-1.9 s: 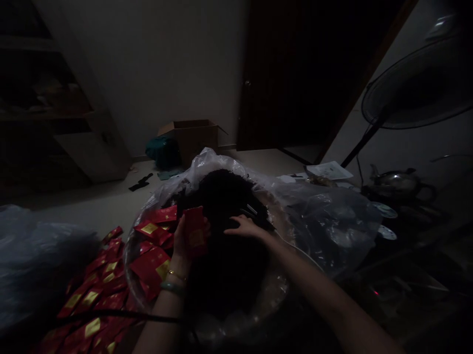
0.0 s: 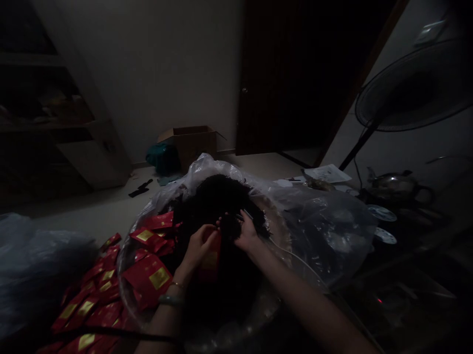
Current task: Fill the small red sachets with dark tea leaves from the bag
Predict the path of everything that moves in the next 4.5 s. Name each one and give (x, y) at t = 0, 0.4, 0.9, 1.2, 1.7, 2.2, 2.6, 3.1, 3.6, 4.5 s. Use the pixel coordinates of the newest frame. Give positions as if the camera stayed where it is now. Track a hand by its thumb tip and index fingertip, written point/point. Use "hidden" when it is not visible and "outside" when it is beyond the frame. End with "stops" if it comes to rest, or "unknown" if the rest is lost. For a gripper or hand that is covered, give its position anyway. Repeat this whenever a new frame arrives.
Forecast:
small red sachet with gold label: (210, 258) (208, 273) (215, 258) (210, 227) (219, 233) (219, 228) (219, 228) (218, 224) (218, 232) (217, 237)
handful of dark tea leaves: (231, 225) (234, 224) (233, 221) (236, 218) (236, 212) (224, 217) hidden hidden hidden hidden
left hand: (217, 233)/(217, 229) (219, 241)/(214, 243) (215, 238)/(208, 241) (198, 229)/(198, 227) (217, 240)/(228, 238) (220, 237)/(226, 238) (215, 232)/(219, 233) (212, 229)/(214, 230) (213, 231)/(214, 231) (226, 245)/(221, 246)
right hand: (239, 210)/(228, 214) (237, 210)/(232, 211) (238, 209)/(232, 211) (240, 207)/(235, 207) (244, 213)/(238, 197) (227, 228)/(218, 208) (225, 226)/(217, 225) (230, 220)/(221, 220) (225, 232)/(222, 231) (218, 226)/(215, 225)

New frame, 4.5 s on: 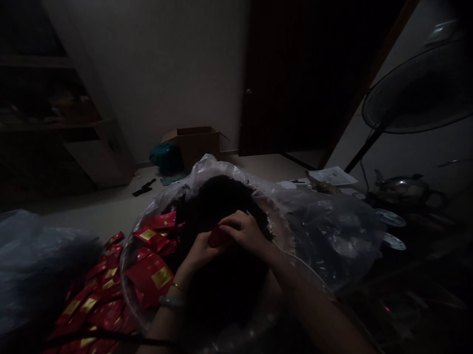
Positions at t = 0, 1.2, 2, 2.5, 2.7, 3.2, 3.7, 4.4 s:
small red sachet with gold label: (220, 238) (220, 245) (230, 242) (228, 248) (225, 244) stops
left hand: (228, 246)/(223, 247) (221, 245)/(216, 245) (221, 245)/(221, 247) (220, 250)/(221, 249) (221, 245)/(218, 245) (220, 242)/(222, 243) (217, 235)/(215, 230) (217, 233)/(212, 225)
right hand: (221, 227)/(218, 226) (219, 241)/(227, 240) (240, 242)/(235, 235) (235, 252)/(234, 250) (233, 244)/(231, 240) (228, 245)/(224, 245) (223, 234)/(223, 222) (227, 229)/(223, 220)

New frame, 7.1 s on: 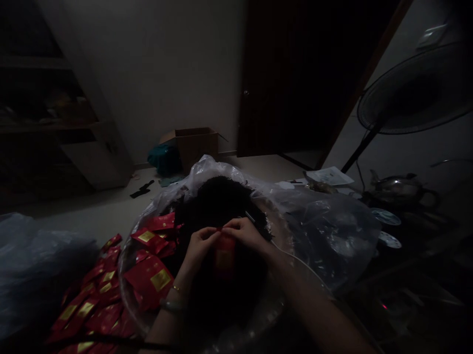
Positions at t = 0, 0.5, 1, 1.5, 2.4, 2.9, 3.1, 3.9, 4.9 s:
small red sachet with gold label: (225, 254) (221, 255) (222, 262) (216, 248) (219, 259) (219, 259) (219, 255) (218, 257) (215, 255)
black handheld heat sealer: hidden hidden (254, 222) (250, 220) (229, 234) (228, 233) (232, 228) (228, 233) (244, 236)
left hand: (222, 233)/(221, 232) (222, 233)/(221, 235) (235, 252)/(232, 250) (229, 240)/(225, 239) (232, 248)/(231, 240) (232, 246)/(231, 239) (231, 246)/(229, 244) (230, 246)/(229, 241) (217, 229)/(218, 231)
right hand: (222, 231)/(219, 231) (223, 233)/(221, 234) (217, 237)/(215, 238) (251, 226)/(251, 217) (230, 239)/(225, 239) (229, 236)/(224, 233) (232, 236)/(229, 230) (229, 239)/(226, 234) (245, 244)/(246, 241)

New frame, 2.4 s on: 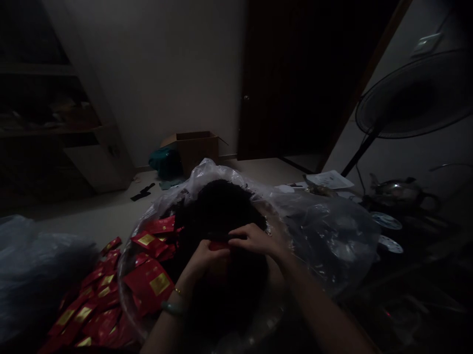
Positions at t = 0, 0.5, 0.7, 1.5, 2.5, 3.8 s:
small red sachet with gold label: (219, 263) (218, 262) (219, 258) (217, 261) (215, 258) (248, 244)
black handheld heat sealer: (228, 237) (228, 237) (232, 232) (227, 236) (244, 239) hidden
left hand: (232, 252)/(231, 243) (231, 249)/(230, 242) (230, 250)/(228, 247) (230, 249)/(228, 245) (217, 232)/(218, 234) (217, 235)/(221, 239)
right hand: (229, 242)/(225, 242) (229, 239)/(224, 236) (232, 240)/(229, 233) (229, 243)/(225, 237) (245, 248)/(246, 244) (247, 224)/(245, 223)

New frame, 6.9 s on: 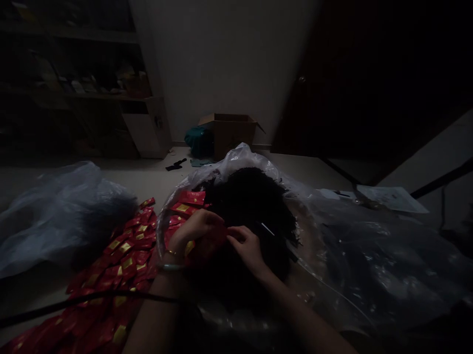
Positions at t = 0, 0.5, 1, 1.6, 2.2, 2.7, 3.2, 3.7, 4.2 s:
small red sachet with gold label: (208, 243) (210, 242) (211, 241) (213, 239) (212, 242) (212, 239) (222, 236) (225, 233) (233, 226)
stack of flat red sachets: (197, 252) (198, 251) (198, 250) (199, 248) (198, 252) (195, 250) (200, 254) (201, 254) (193, 242)
left hand: (212, 228)/(224, 223) (216, 228)/(227, 224) (217, 223)/(226, 219) (217, 223)/(225, 218) (219, 228)/(227, 223) (219, 228)/(225, 223) (226, 234)/(228, 227) (222, 238)/(229, 223) (206, 208)/(208, 207)
right hand: (229, 235)/(226, 231) (229, 234)/(226, 229) (229, 234)/(225, 225) (230, 234)/(226, 222) (228, 231)/(230, 236) (223, 235)/(218, 243) (230, 228)/(229, 228) (239, 221)/(238, 223) (248, 215)/(245, 218)

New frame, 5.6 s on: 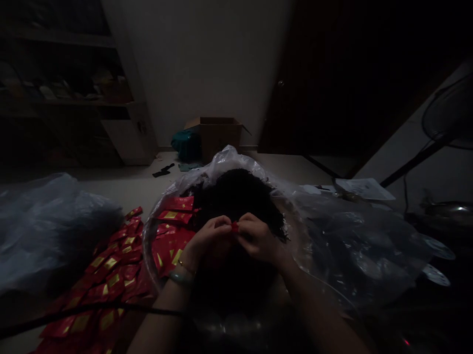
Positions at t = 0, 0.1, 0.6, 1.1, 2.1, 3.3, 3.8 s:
small red sachet with gold label: (225, 241) (225, 242) (224, 244) (232, 236) (230, 233) (236, 228) (234, 225)
left hand: (233, 228)/(231, 226) (235, 229)/(231, 229) (233, 228)/(235, 229) (237, 229)/(238, 222) (216, 206)/(214, 224) (238, 235)/(238, 219) (231, 231)/(234, 219)
right hand: (238, 234)/(238, 240) (238, 234)/(237, 241) (227, 240)/(232, 241) (236, 239)/(238, 239) (236, 223)/(228, 234) (244, 211)/(232, 229) (242, 212)/(236, 232)

